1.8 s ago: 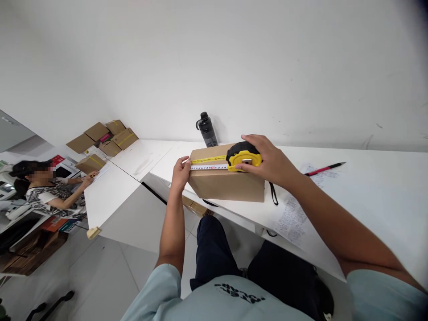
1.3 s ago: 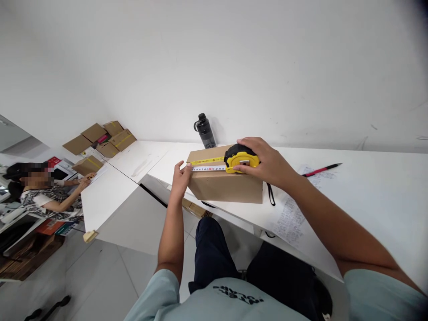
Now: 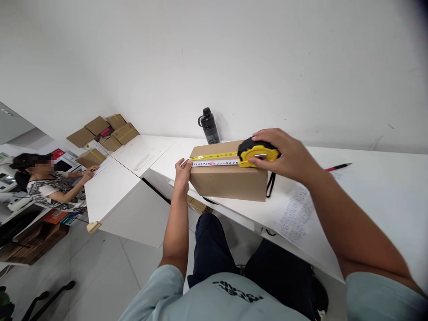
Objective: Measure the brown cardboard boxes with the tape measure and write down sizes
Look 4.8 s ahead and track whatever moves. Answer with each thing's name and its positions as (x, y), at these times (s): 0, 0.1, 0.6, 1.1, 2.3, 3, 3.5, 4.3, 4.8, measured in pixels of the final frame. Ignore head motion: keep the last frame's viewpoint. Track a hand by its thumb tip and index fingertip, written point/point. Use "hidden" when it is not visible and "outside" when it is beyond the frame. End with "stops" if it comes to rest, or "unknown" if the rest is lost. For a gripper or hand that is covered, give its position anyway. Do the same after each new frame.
yellow and black tape measure: (257, 153) (275, 147) (292, 150) (303, 152) (295, 144) (277, 170) stops
red and black pen: (336, 168) (336, 168) (336, 168) (336, 168) (336, 168) (322, 165) (327, 166) (349, 175) (345, 167)
left hand: (189, 160)/(184, 159) (190, 160)/(184, 158) (192, 159)/(189, 155) (195, 159)/(192, 155) (196, 157)/(195, 150) stops
right hand: (251, 158)/(249, 142) (265, 155)/(265, 137) (284, 160)/(290, 138) (296, 162)/(303, 139) unknown

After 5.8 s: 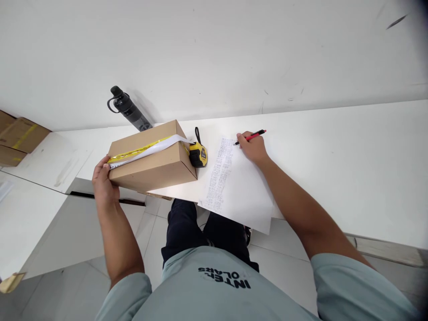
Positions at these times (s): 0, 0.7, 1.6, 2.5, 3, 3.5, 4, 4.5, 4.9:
right hand: (236, 134)/(242, 145) (239, 137)/(243, 146) (241, 136)/(247, 145) (241, 137)/(250, 145) (240, 137)/(251, 144) (242, 135)/(252, 144) (242, 135)/(252, 144) stops

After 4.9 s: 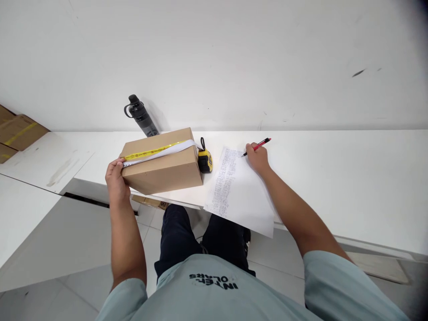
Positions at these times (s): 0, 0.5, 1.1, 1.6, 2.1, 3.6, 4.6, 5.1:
yellow and black tape measure: (205, 161) (204, 162) (204, 162) (204, 162) (204, 163) (213, 159) stops
red and black pen: (257, 147) (256, 146) (254, 149) (243, 155) (239, 147) stops
right hand: (246, 146)/(254, 153) (246, 145)/(253, 153) (245, 143)/(248, 152) (249, 151)/(244, 144) (228, 158)/(229, 148) (212, 166)/(222, 144) stops

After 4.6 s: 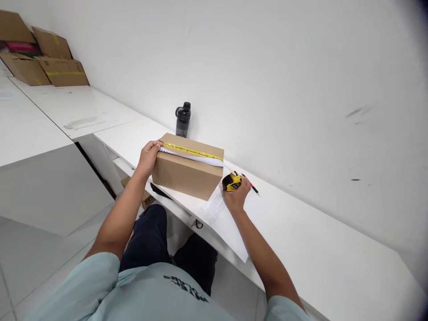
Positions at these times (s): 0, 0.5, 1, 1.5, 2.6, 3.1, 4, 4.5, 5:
left hand: (159, 146)/(161, 146) (159, 146)/(160, 146) (164, 135)/(161, 138) (165, 135)/(161, 135) (201, 159)/(209, 156) (205, 152)/(211, 154) (207, 152)/(207, 154) (205, 157)/(205, 158) (208, 157)/(207, 158)
right hand: (224, 187)/(240, 176) (223, 186)/(237, 175) (223, 185)/(236, 173) (219, 183)/(235, 172) (223, 187)/(230, 181) (223, 185)/(232, 179) stops

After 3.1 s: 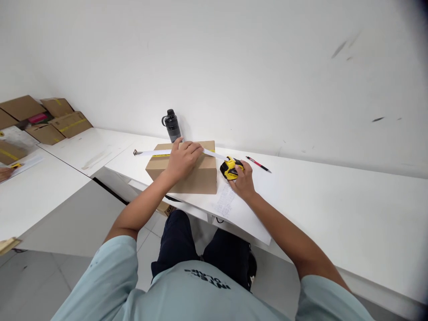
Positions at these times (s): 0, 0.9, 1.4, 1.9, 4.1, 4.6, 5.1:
yellow and black tape measure: (231, 169) (231, 169) (230, 168) (231, 169) (257, 150) (276, 135) (267, 138)
left hand: (195, 151)/(202, 150) (197, 150)/(199, 152) (198, 155)/(199, 156) (199, 154)/(201, 156) (136, 182)/(136, 183) (149, 164)/(150, 155) (148, 162)/(151, 158)

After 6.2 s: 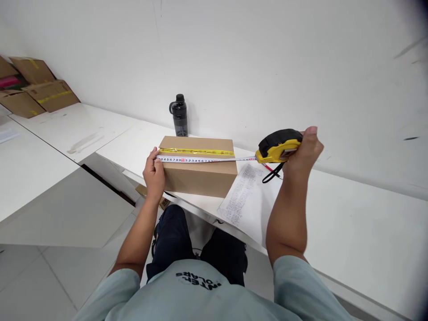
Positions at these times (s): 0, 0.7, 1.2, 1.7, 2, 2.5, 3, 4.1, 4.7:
yellow and black tape measure: (280, 147) (266, 148) (266, 149) (255, 149) (255, 149) (256, 150) (256, 150) (268, 151) (300, 146)
left hand: (158, 158)/(160, 151) (158, 159)/(160, 152) (158, 157)/(158, 148) (157, 158)/(159, 149) (158, 157)/(160, 149) (158, 157)/(161, 151) (158, 158)/(161, 151) (155, 159)/(144, 155) (155, 160)/(152, 158)
right hand: (316, 125)/(298, 146) (301, 130)/(278, 143) (303, 135)/(277, 143) (283, 131)/(264, 144) (286, 137)/(263, 144) (286, 143)/(262, 144) (284, 141)/(262, 144) (311, 142)/(277, 145) (370, 134)/(312, 152)

